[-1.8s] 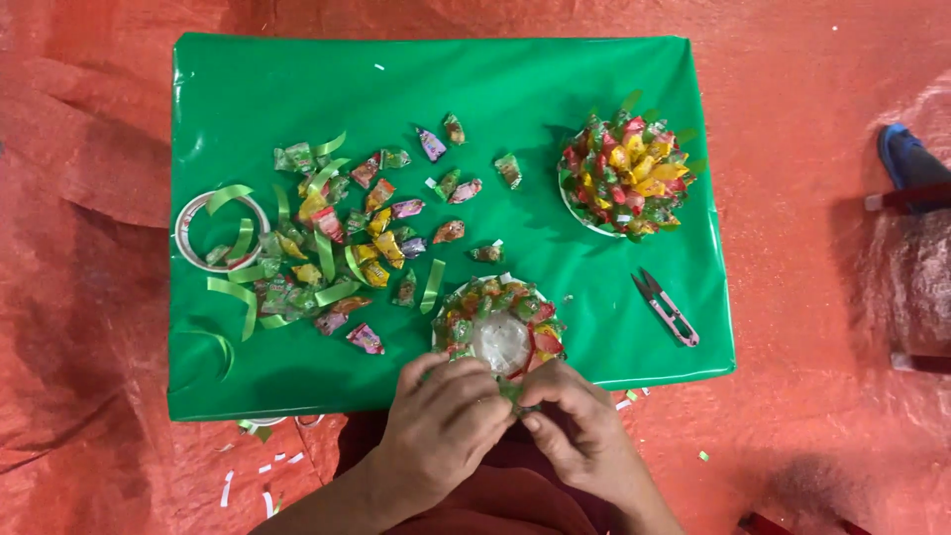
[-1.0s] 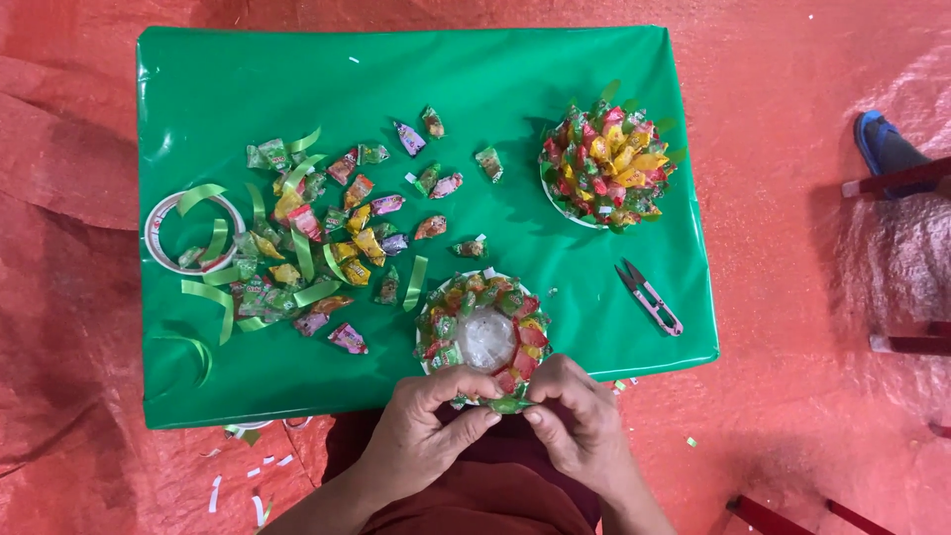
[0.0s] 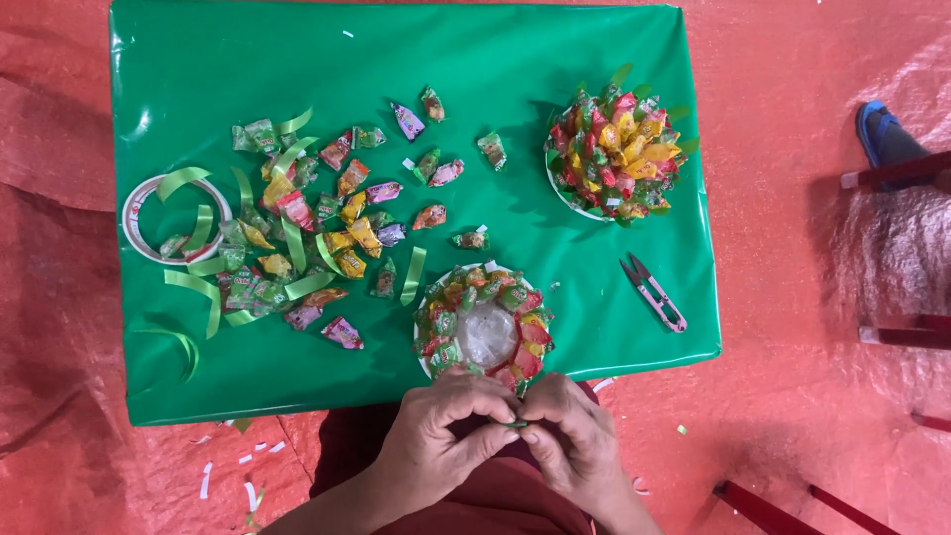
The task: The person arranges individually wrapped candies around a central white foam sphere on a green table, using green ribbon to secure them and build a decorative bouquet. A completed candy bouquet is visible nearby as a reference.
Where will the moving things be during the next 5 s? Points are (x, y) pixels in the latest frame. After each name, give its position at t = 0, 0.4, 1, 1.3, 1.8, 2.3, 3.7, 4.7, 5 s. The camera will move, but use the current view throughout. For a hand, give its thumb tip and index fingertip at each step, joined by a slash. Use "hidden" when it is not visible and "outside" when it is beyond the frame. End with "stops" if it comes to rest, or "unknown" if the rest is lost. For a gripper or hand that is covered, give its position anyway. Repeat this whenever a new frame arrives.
green wrapped candy: (516, 424) (557, 397) (585, 343) (571, 377) (569, 317) (507, 291) (491, 284) stops
dark green and brown wrapped candy: (383, 279) (383, 279) (383, 279) (383, 279) (383, 279) hidden hidden (378, 321) (342, 324)
left hand: (521, 432)/(514, 422) (467, 402)/(473, 382) (421, 298)/(424, 261) (417, 290)/(416, 250) (398, 320)/(401, 282) (483, 295)/(490, 263) (452, 285)/(464, 238) (354, 322)/(363, 310) (330, 332)/(335, 336)
right hand: (526, 432)/(522, 422) (592, 394)/(583, 410) (611, 349)/(603, 360) (602, 386)/(593, 392) (586, 327)/(580, 334) (529, 307)/(529, 309) (577, 320)/(569, 307) (548, 381)/(536, 371) (474, 444)/(462, 424)

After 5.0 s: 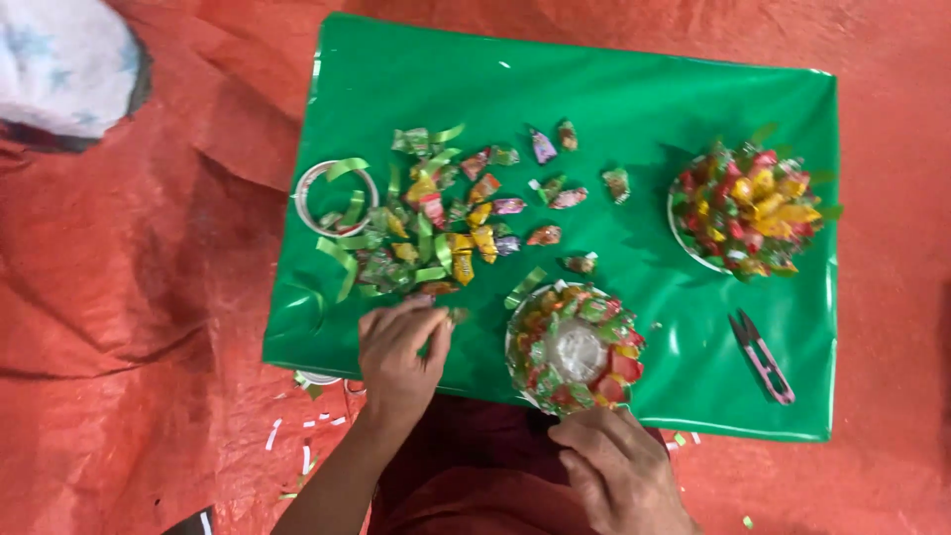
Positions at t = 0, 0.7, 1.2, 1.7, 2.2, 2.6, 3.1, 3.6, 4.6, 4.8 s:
dark green and brown wrapped candy: (455, 315) (491, 307) stops
green wrapped candy: hidden hidden (488, 381) (580, 439) (640, 456) (663, 400) (622, 349) stops
left hand: (446, 319)/(449, 324) (404, 295)/(395, 271) (488, 383)/(473, 378) (564, 442)/(560, 424) (528, 405)/(534, 402) (518, 310)/(517, 276) (520, 326)/(521, 287) (508, 327)/(507, 290) (389, 283)/(374, 260) (390, 278)/(375, 266)
right hand: (565, 454)/(554, 433) (576, 451)/(564, 440) (583, 439)/(572, 423) (608, 438)/(604, 445) (668, 456)/(651, 450) (695, 403)/(686, 412) (634, 360)/(634, 365) (632, 356)/(634, 354) (706, 413)/(700, 406) (701, 411)/(696, 404)

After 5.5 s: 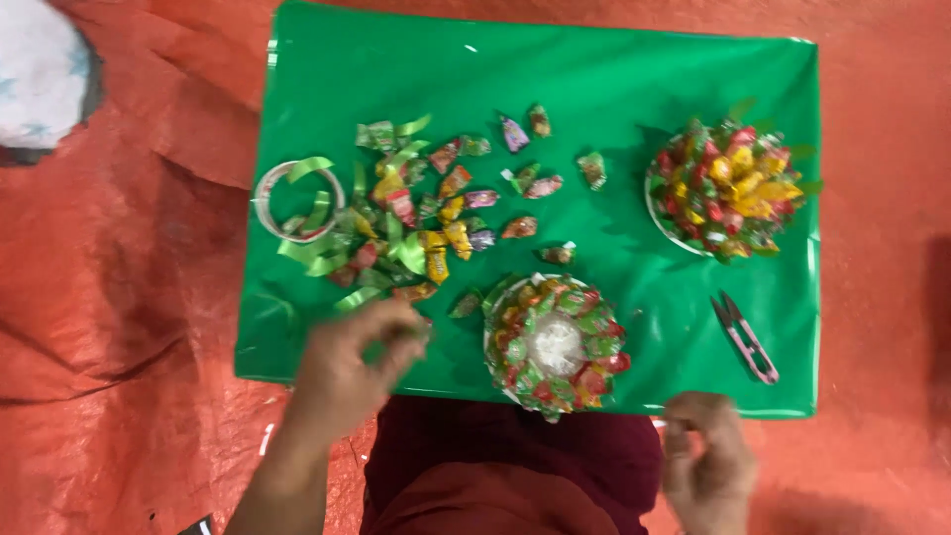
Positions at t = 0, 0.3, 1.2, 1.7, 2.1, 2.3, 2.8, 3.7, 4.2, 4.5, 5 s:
partly built candy bouquet with white center: (556, 343) (556, 343) (556, 342) (561, 337) (567, 340) (573, 341) (562, 338) (579, 341) (580, 340) (563, 337) (565, 338)
green wrapped candy: (415, 331) (545, 496) (649, 419) (658, 359) (604, 343) (602, 340) (603, 334) (606, 336) (610, 336) (609, 322) (609, 322)
left hand: (424, 349)/(426, 336) (539, 510)/(534, 493) (484, 305)/(485, 265) (469, 350)/(468, 305) (559, 331)/(585, 342) (566, 325)/(579, 339) (532, 317)/(555, 313) (565, 351)/(572, 352) (551, 344)/(571, 349) (461, 309)/(477, 282) (495, 373)/(483, 313)
right hand: (674, 423)/(660, 424) (560, 506)/(566, 482) (664, 425)/(652, 420) (681, 357)/(670, 365) (617, 346)/(620, 348) (617, 343)/(620, 342) (612, 336)/(623, 334) (603, 342)/(617, 329) (620, 348)/(626, 329) (672, 405)/(663, 372) (667, 400)/(682, 355)

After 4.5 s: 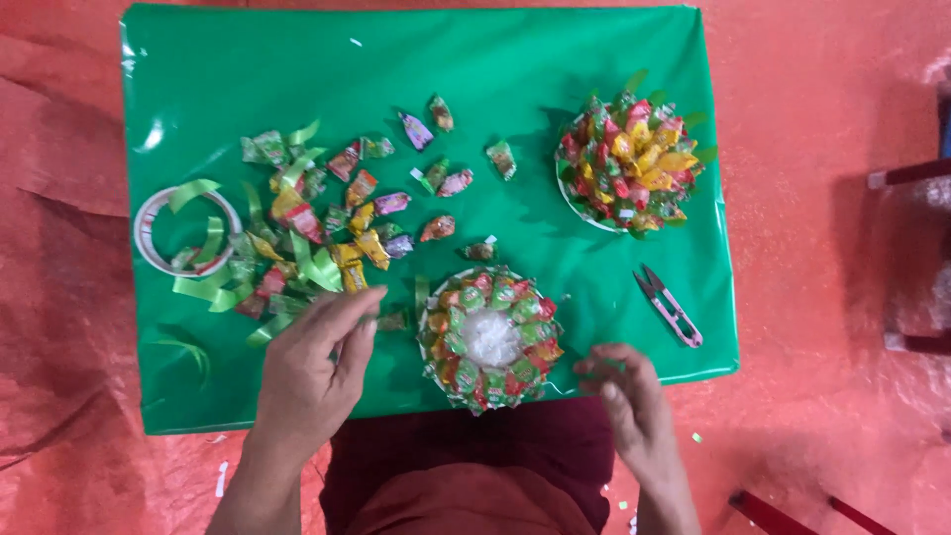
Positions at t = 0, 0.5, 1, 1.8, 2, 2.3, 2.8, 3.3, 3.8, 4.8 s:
partly built candy bouquet with white center: (489, 337) (497, 335) (498, 329) (498, 329) (498, 329) (498, 329) (501, 326) stops
green wrapped candy: hidden hidden (306, 282) (510, 462) (513, 468) (528, 456) (541, 341) stops
left hand: (379, 326)/(392, 295) (429, 383)/(412, 322) (302, 296)/(304, 277) (495, 469)/(487, 466) (511, 473)/(503, 470) (525, 460)/(513, 454) (491, 347)/(500, 341) (510, 356)/(520, 339) (506, 352)/(515, 340) (502, 354)/(517, 349)
right hand: (605, 385)/(596, 352) (603, 379)/(614, 332) (621, 336)/(632, 306) (524, 486)/(523, 461) (536, 487)/(534, 471) (561, 473)/(550, 454) (547, 331)/(552, 344) (544, 325)/(552, 333) (544, 322)/(559, 337) (552, 340)/(548, 321)

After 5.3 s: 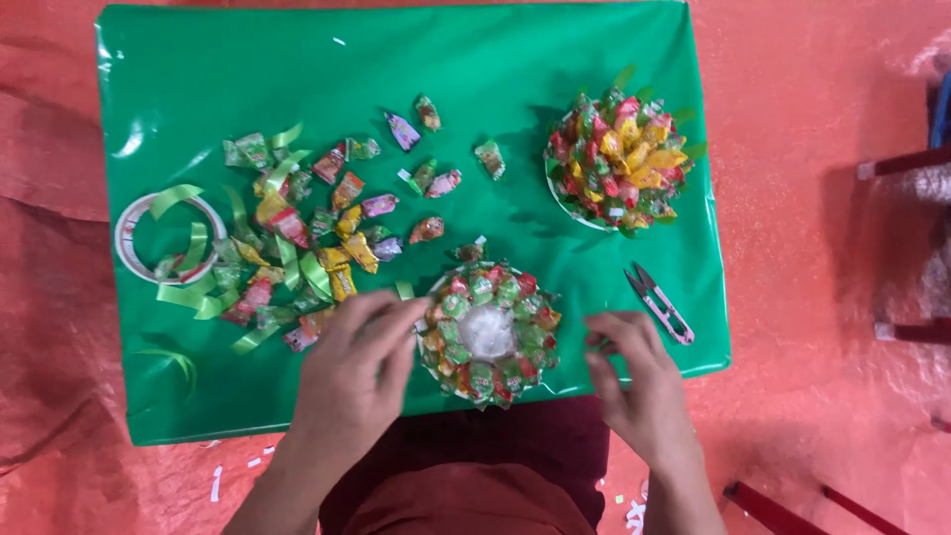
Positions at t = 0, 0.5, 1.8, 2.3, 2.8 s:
yellow wrapped candy: (342, 282) (342, 282) (342, 282) (341, 258) (352, 272)
left hand: (415, 339)/(426, 308) (406, 378)/(385, 316) (284, 361)/(277, 325) (333, 270)/(351, 250) (350, 283)/(340, 262)
right hand: (586, 353)/(580, 328) (584, 382)/(591, 338) (604, 335)/(590, 337) stops

